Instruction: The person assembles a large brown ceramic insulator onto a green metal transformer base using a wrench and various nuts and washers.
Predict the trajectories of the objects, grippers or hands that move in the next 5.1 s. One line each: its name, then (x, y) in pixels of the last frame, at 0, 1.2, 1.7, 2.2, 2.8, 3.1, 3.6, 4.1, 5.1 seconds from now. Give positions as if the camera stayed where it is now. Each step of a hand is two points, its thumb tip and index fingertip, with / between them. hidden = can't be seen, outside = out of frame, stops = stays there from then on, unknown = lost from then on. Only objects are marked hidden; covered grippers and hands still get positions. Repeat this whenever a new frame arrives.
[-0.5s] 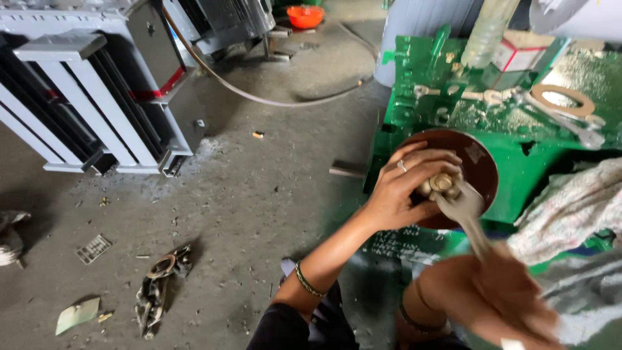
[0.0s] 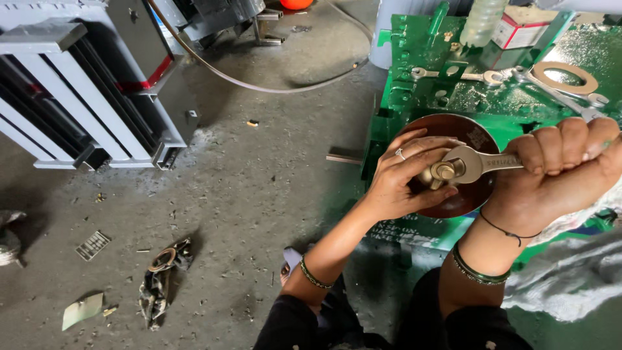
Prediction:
large open-ended steel wrench: (510, 161) (511, 173) (486, 135) (462, 130) (476, 130) (544, 94) (488, 340) outside (485, 65)
brass terminal nut: (444, 172) (438, 171) (441, 175) (438, 174) (431, 170) (413, 172) (424, 165) (428, 161) hidden
left hand: (453, 191)/(449, 154) (448, 190)/(450, 157) (449, 194)/(447, 158) (447, 188)/(441, 157) (442, 184)/(441, 154) (450, 175)/(446, 162) (442, 168)/(433, 156) (426, 165)/(427, 165) (395, 165)/(404, 180)
right hand: outside/(590, 167) outside/(587, 207) (606, 54)/(563, 107) (521, 43)/(499, 103) (570, 54)/(538, 105) outside/(594, 93) (478, 328)/(476, 329) outside (492, 56)/(497, 58)

